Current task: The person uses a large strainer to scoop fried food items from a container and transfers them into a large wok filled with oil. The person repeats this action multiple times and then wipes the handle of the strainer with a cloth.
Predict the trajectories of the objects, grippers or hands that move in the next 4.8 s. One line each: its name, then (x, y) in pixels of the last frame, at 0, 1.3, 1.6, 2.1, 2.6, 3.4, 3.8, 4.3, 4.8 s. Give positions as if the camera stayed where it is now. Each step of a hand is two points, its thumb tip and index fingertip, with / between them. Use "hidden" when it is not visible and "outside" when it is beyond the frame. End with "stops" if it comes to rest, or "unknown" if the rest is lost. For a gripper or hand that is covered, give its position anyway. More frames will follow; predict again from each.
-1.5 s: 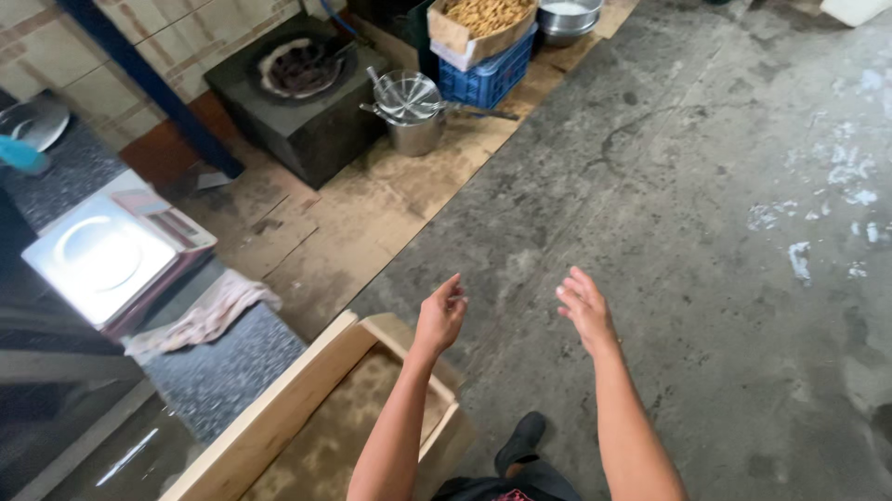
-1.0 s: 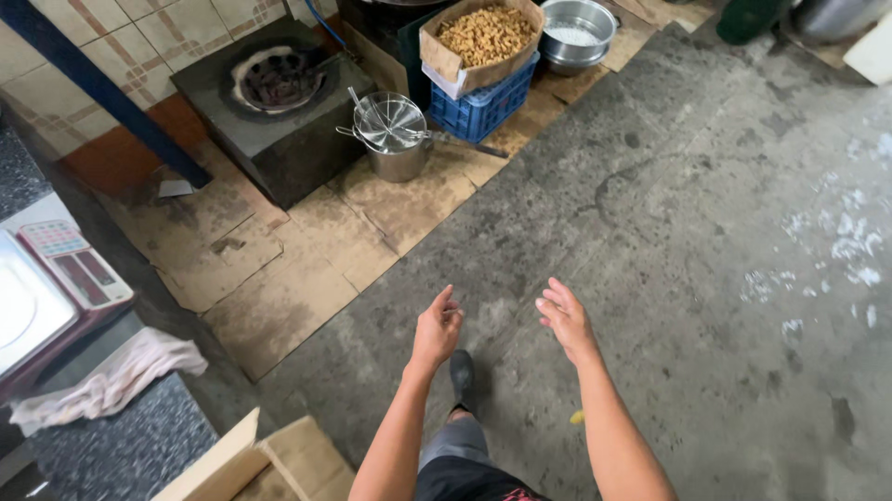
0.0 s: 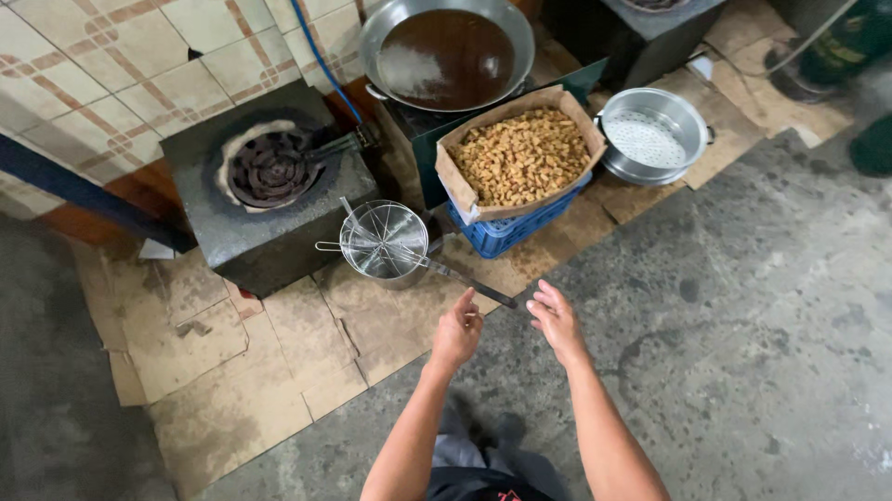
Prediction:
large wire strainer with long black handle: (386, 242) (386, 242) (375, 230) (385, 203) (443, 140) (468, 147) (467, 147) (464, 139) (464, 139)
left hand: (477, 317)/(470, 290) (421, 254)/(412, 258) (428, 263)/(423, 270) (437, 249)/(436, 251) (466, 216)/(464, 216) (493, 197)/(489, 206) (493, 191)/(489, 200) (525, 153)/(508, 159) (527, 143)/(511, 164)
right hand: (532, 304)/(541, 283) (435, 251)/(435, 243) (435, 270)/(439, 271) (446, 255)/(444, 263) (462, 220)/(466, 223) (492, 218)/(496, 221) (500, 216)/(502, 217) (528, 144)/(528, 148) (524, 106)/(528, 105)

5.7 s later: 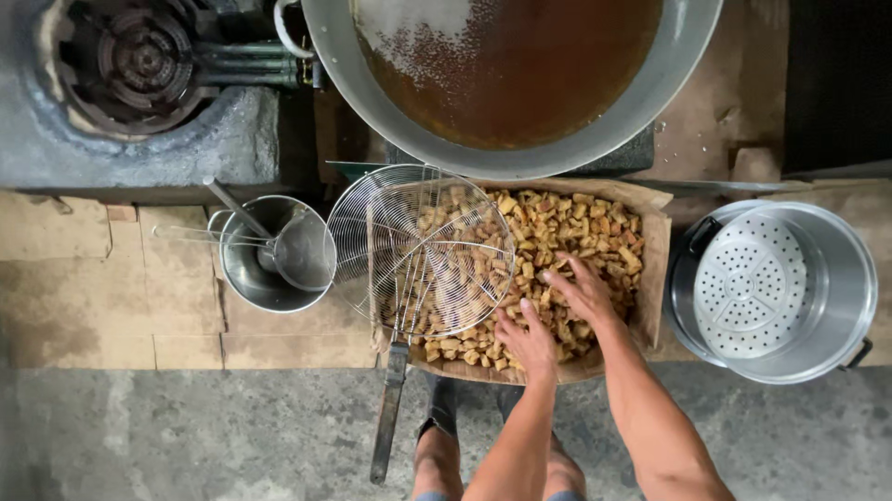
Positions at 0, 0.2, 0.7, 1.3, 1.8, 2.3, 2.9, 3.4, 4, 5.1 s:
bunch of golden fried food chunks: hidden hidden (565, 304) (446, 256) (410, 247) stops
left hand: (526, 303)/(497, 308) (529, 308)/(501, 308) (535, 305)/(515, 302) (403, 279)/(385, 268) (488, 349)/(467, 320) (506, 317)/(485, 309) (506, 306)/(494, 306) (543, 320)/(520, 307) (393, 262)/(386, 244) (520, 297)/(485, 293)
right hand: (544, 273)/(561, 246) (549, 274)/(562, 248) (579, 295)/(570, 270) (461, 240)/(453, 209) (594, 260)/(604, 240) (492, 255)/(507, 228) (528, 292)/(532, 269) (561, 293)/(542, 278) (450, 225)/(440, 197) (568, 269)/(602, 254)

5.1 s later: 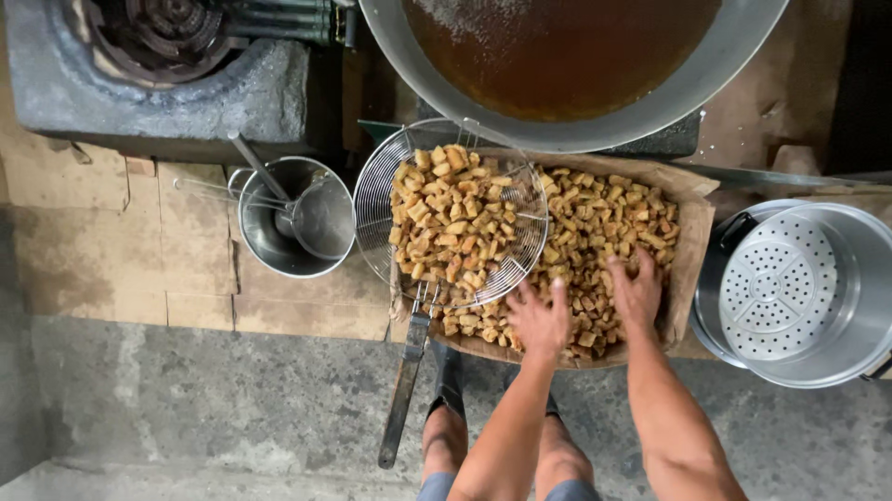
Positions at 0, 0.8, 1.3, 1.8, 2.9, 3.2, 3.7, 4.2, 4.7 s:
left hand: (558, 283)/(518, 277) (570, 278)/(543, 266) (518, 259)/(487, 243) (478, 303)/(452, 289) (542, 270)/(514, 283) (548, 269)/(525, 271) (555, 277)/(532, 275) (574, 282)/(552, 260) (376, 219)/(365, 213)
right hand: (608, 257)/(644, 243) (591, 276)/(584, 259) (555, 229)/(533, 201) (599, 219)/(594, 201) (565, 274)/(589, 250) (566, 269)/(575, 250) (576, 270)/(581, 255) (617, 280)/(599, 256) (424, 173)/(432, 151)

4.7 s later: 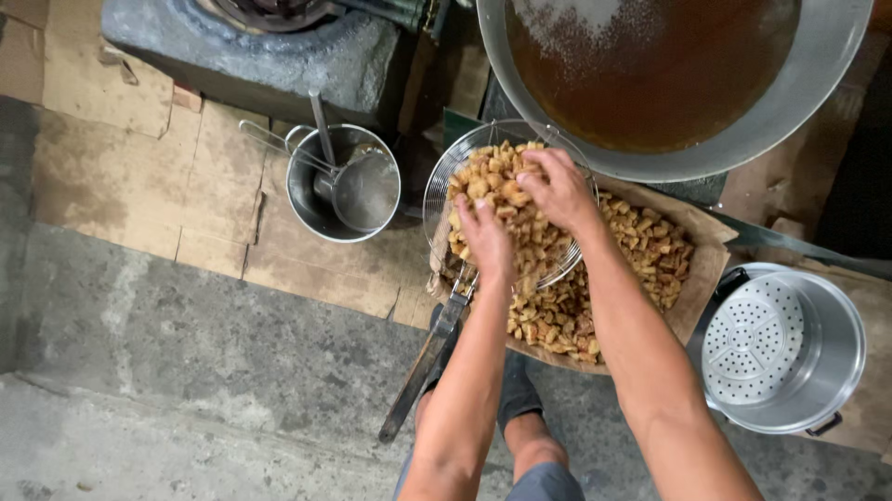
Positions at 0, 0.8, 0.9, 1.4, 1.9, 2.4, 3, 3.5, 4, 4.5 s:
large wire strainer with long black handle: (510, 212) (510, 212) (510, 212) (510, 212) (510, 212) (510, 212) (510, 212) (510, 212) (511, 217) (508, 259)
bunch of golden fried food chunks: (507, 220) (507, 220) (507, 220) (507, 220) (507, 220) (507, 220) (507, 220) (507, 220) (514, 214) (512, 254)
left hand: (480, 198)/(460, 193) (595, 358)/(573, 299) (597, 358)/(582, 292) (608, 354)/(581, 286) (621, 314)/(580, 285) (627, 310)/(605, 287) (520, 204)/(508, 183) (443, 302)/(425, 282) (458, 367)/(438, 356) (438, 462)/(409, 433)
right hand: (524, 169)/(528, 154) (616, 302)/(654, 294) (600, 308)/(640, 295) (621, 312)/(636, 303) (614, 305)/(618, 296) (623, 307)/(616, 292) (535, 190)/(528, 173) (582, 219)/(574, 205) (457, 339)/(455, 339) (440, 386)/(440, 378)

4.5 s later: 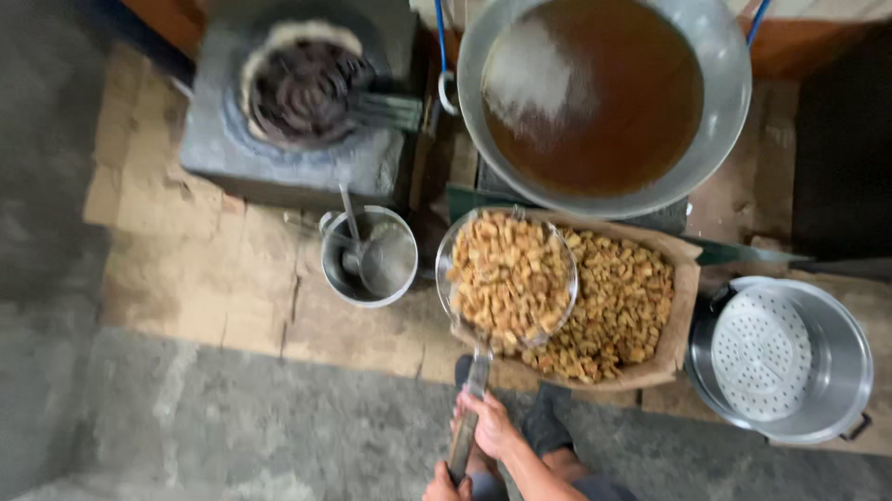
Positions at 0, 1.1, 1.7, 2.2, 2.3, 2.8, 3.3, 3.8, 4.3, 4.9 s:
large wire strainer with long black handle: (506, 281) (621, 163) (619, 105) (617, 93) (619, 93) (635, 90) (657, 95) (655, 101) (596, 185) (502, 244)
bunch of golden fried food chunks: (509, 277) (626, 158) (622, 92) (620, 77) (618, 76) (614, 76) (567, 128) stops
left hand: (471, 467)/(441, 445) (534, 359)/(515, 351) (554, 282)/(537, 284) (561, 269)/(550, 269) (561, 270)/(554, 270) (589, 269)/(578, 275) (625, 291)/(618, 300) (627, 303)/(610, 302) (486, 382)/(468, 375) (448, 418)/(430, 403)
right hand: (464, 391)/(463, 386) (539, 280)/(548, 282) (551, 214)/(560, 214) (559, 202)/(567, 201) (561, 201)/(570, 199) (580, 205)/(593, 200) (609, 227)/(636, 206) (607, 247)/(633, 229) (502, 311)/(505, 303) (444, 369)/(448, 357)

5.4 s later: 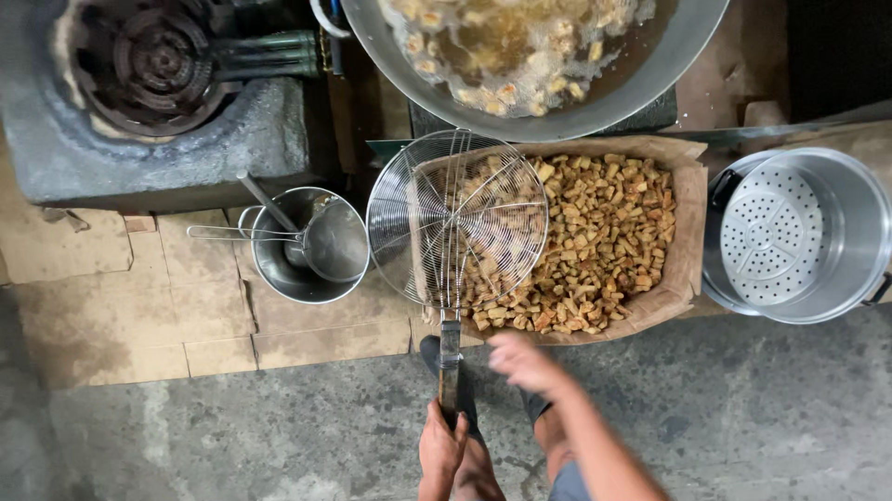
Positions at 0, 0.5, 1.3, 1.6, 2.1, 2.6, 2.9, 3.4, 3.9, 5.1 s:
bunch of golden fried food chunks: hidden hidden (586, 239) (596, 252) (489, 222) (455, 216) stops
left hand: (463, 414)/(441, 399) (509, 389)/(475, 360) (577, 233)/(548, 234) (590, 247)/(565, 236) (471, 234)/(446, 214) (562, 287)/(533, 265) (571, 253)/(523, 253) (576, 235)/(540, 238) (570, 234)/(535, 241) (450, 262)/(421, 246)
right hand: (493, 363)/(487, 351) (582, 184)/(604, 154) (585, 226)/(593, 217) (612, 241)/(596, 231) (515, 205)/(504, 185) (628, 202)/(661, 180) (625, 178)/(657, 162) (617, 197)/(620, 189) (605, 223)/(599, 222) (593, 187)/(583, 176)

